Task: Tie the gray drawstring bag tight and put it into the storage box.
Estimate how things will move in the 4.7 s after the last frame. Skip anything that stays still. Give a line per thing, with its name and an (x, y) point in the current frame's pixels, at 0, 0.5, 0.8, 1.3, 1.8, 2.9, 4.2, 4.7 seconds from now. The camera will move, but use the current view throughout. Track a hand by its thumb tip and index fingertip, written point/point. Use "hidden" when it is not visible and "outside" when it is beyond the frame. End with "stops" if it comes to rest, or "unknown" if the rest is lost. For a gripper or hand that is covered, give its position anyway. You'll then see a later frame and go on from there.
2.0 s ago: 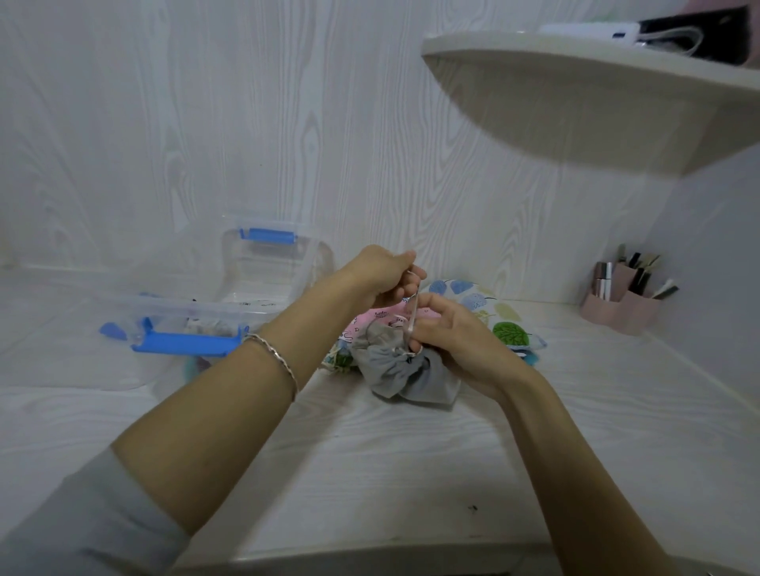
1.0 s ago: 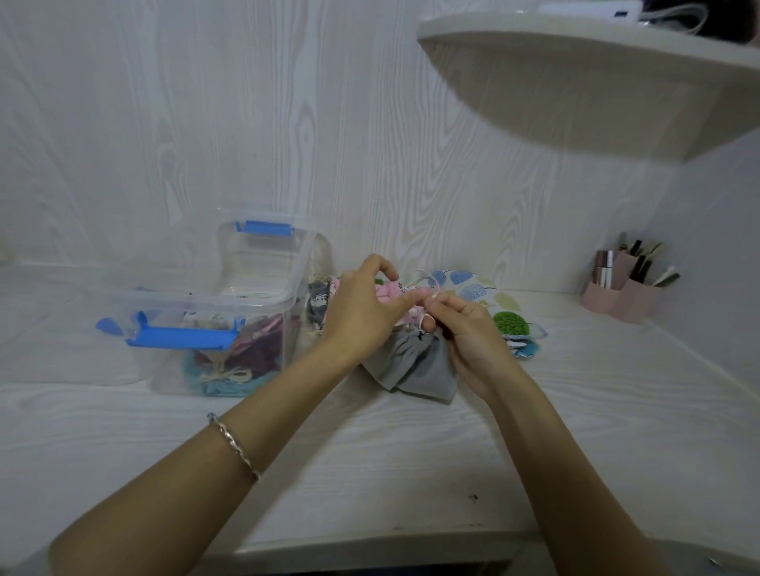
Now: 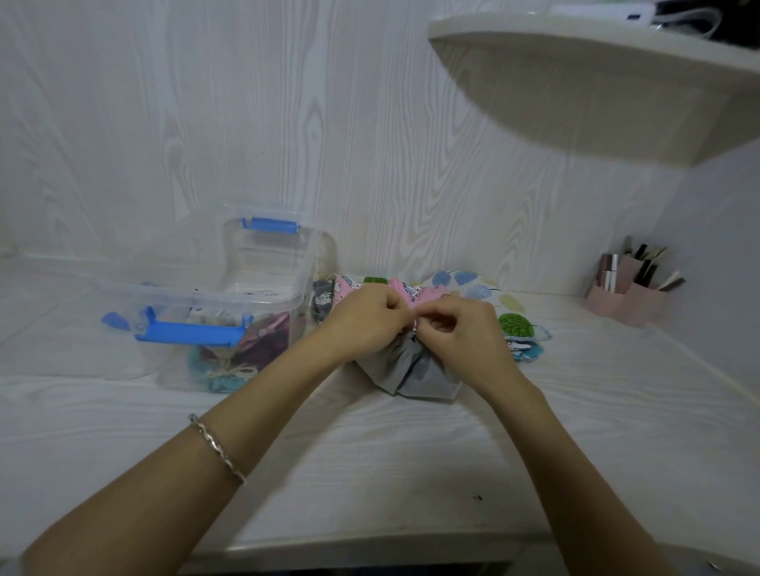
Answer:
gray drawstring bag: (410, 366) (411, 364) (407, 363) (405, 363) (404, 363) (410, 374) (400, 380) (398, 381)
left hand: (412, 312)/(395, 330) (418, 310)/(403, 330) (411, 307)/(406, 324) (413, 307)/(407, 322) (415, 305)/(414, 323) (409, 319)/(398, 321) (403, 336)/(388, 314) (401, 346)/(395, 318)
right hand: (423, 324)/(405, 315) (419, 323)/(408, 326) (414, 321)/(426, 318) (420, 320)/(423, 318) (415, 319)/(415, 319) (403, 331)/(401, 348) (403, 345)/(402, 344) (401, 344)/(388, 338)

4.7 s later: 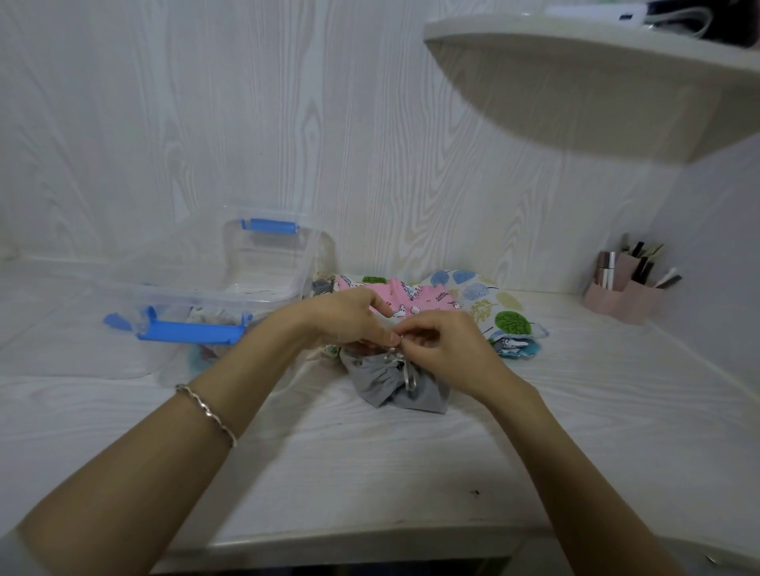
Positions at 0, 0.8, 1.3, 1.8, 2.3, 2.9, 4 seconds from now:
gray drawstring bag: (395, 379) (403, 375) (402, 376) (403, 372) (396, 370) (430, 312) (257, 188)
left hand: (398, 344)/(392, 317) (401, 323)/(384, 341) (398, 324)/(401, 346) (386, 326)/(383, 342) (383, 333)/(372, 353) (391, 263)/(440, 334) (233, 126)/(292, 174)
right hand: (398, 342)/(386, 336) (407, 335)/(397, 348) (404, 338)/(409, 337) (425, 341)/(425, 344) (398, 397)/(399, 329) (425, 303)/(419, 274) (275, 186)/(266, 149)

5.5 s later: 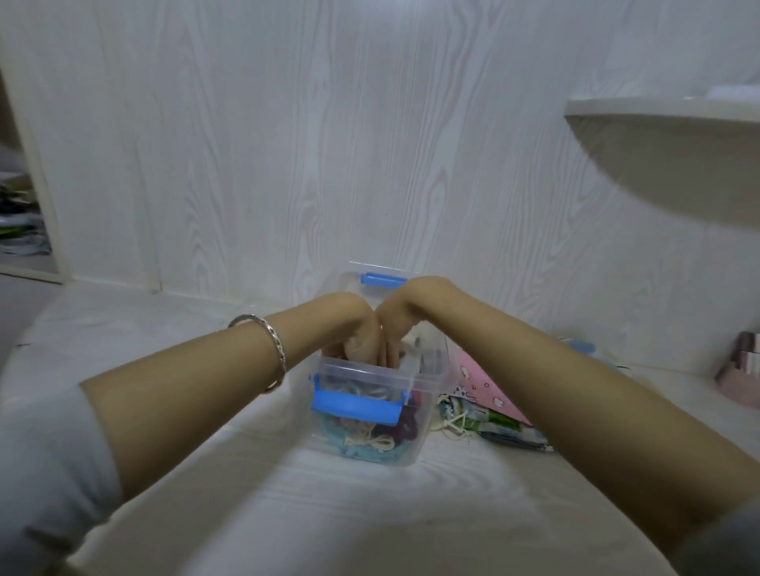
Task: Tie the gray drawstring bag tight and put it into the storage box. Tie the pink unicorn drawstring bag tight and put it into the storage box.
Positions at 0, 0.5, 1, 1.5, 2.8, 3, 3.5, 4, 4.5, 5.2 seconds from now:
gray drawstring bag: (368, 380) (384, 370) stops
pink unicorn drawstring bag: (484, 387) (484, 387) (484, 387) (484, 387) (635, 404) (639, 382) (680, 431) (641, 467) (631, 495) (610, 477)
left hand: (361, 397)/(366, 391) (391, 379)/(381, 370) (506, 376)/(502, 363) (473, 398)/(478, 377) (583, 442)/(531, 402) (555, 371)/(552, 392) (594, 305)/(573, 313) (556, 296)/(555, 335) (606, 333)/(612, 351) (536, 353)/(544, 362)
right hand: (389, 369)/(377, 355) (400, 354)/(381, 342) (534, 369)/(507, 363) (549, 417)/(515, 402) (610, 326)/(607, 337) (650, 295)/(639, 293) (722, 320)/(717, 324) (679, 356)/(672, 374) (594, 381)/(569, 392) (625, 358)/(603, 369)

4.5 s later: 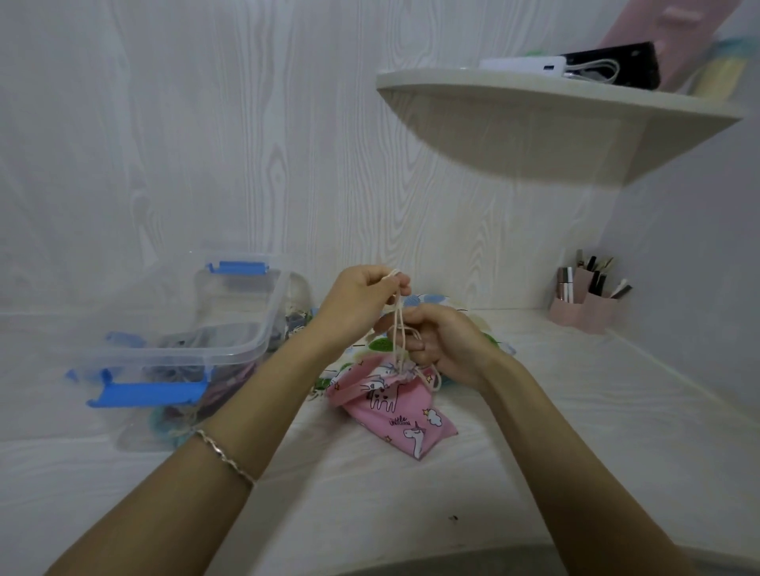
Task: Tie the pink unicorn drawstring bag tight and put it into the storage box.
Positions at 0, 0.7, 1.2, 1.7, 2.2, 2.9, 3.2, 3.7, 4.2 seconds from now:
pink unicorn drawstring bag: (395, 401) (395, 393) (395, 396) (403, 387) (394, 403) (395, 386) (392, 407) (393, 405) (391, 399)
left hand: (397, 276)/(408, 291) (356, 305)/(362, 311) (413, 321)/(415, 349) (399, 301)/(391, 324) (407, 298)/(394, 334) (354, 278)/(372, 301) (364, 292)/(374, 320) (399, 325)/(399, 332) (356, 324)/(361, 330)
right hand: (400, 320)/(377, 333) (427, 296)/(410, 309) (401, 302)/(393, 312) (401, 314)/(387, 318) (393, 326)/(389, 303) (436, 299)/(416, 302) (383, 334)/(378, 355) (396, 323)/(402, 345) (400, 317)/(395, 339)

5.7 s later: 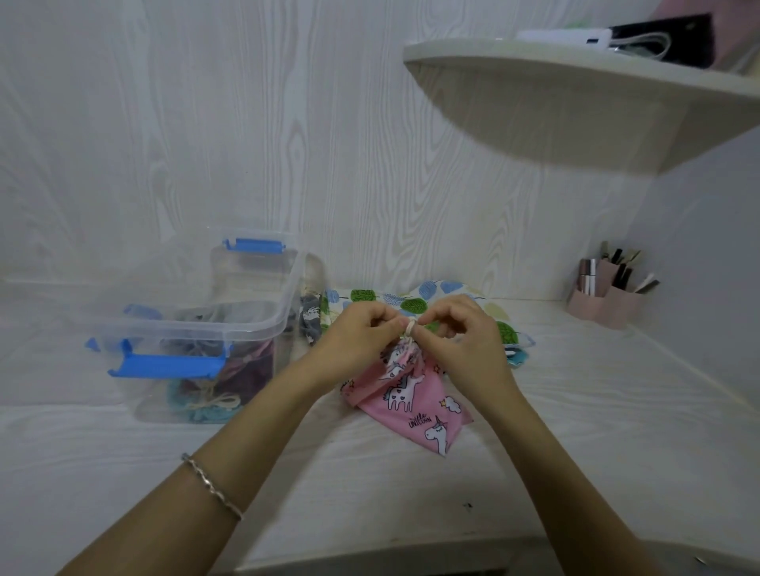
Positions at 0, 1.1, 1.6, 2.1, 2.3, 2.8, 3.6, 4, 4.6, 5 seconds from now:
left hand: (407, 317)/(407, 336) (397, 340)/(400, 342) (380, 339)/(385, 342) (399, 346)/(409, 326) (400, 350)/(409, 329) (397, 352)/(387, 341) (400, 350)/(399, 341) (398, 346)/(404, 339) (394, 329)/(401, 346) (396, 334)/(405, 340)
right hand: (409, 328)/(419, 326) (393, 345)/(413, 363) (404, 353)/(411, 361) (398, 363)/(396, 366) (399, 366)/(388, 366) (397, 356)/(387, 349) (397, 350)/(397, 360) (397, 347)/(417, 351) (394, 328)/(400, 327) (401, 334)/(398, 333)

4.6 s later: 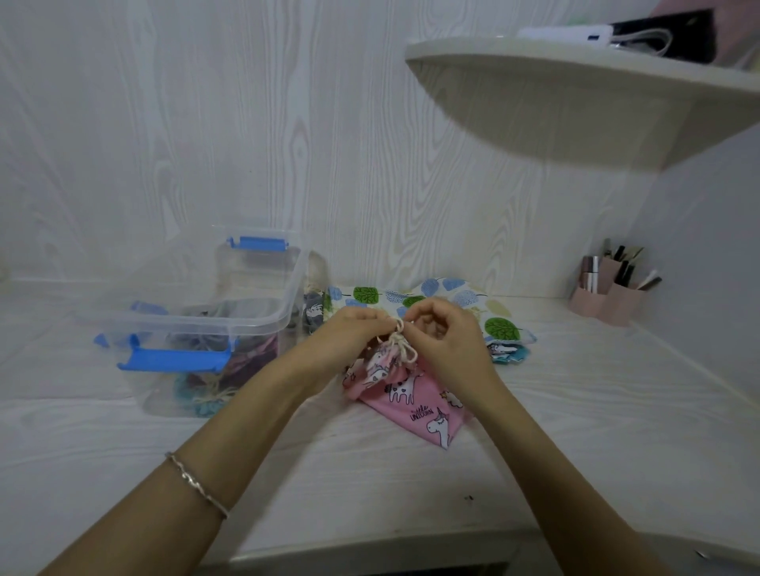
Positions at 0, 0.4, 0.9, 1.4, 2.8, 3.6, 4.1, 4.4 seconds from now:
pink unicorn drawstring bag: (406, 390) (407, 393) (407, 394) (416, 328) (210, 262) (250, 312) (230, 304) (230, 304)
left hand: (396, 324)/(403, 341) (398, 329)/(407, 335) (385, 332)/(390, 339) (381, 266)/(436, 348) (234, 223)/(257, 258) (212, 353)/(209, 353) (311, 240)/(307, 229) (351, 342)/(354, 334)
right hand: (397, 323)/(402, 323) (403, 330)/(400, 328) (410, 377)/(403, 319) (417, 268)/(410, 268) (238, 252)/(244, 254) (247, 335)/(258, 322) (318, 236)/(298, 222) (391, 333)/(375, 324)

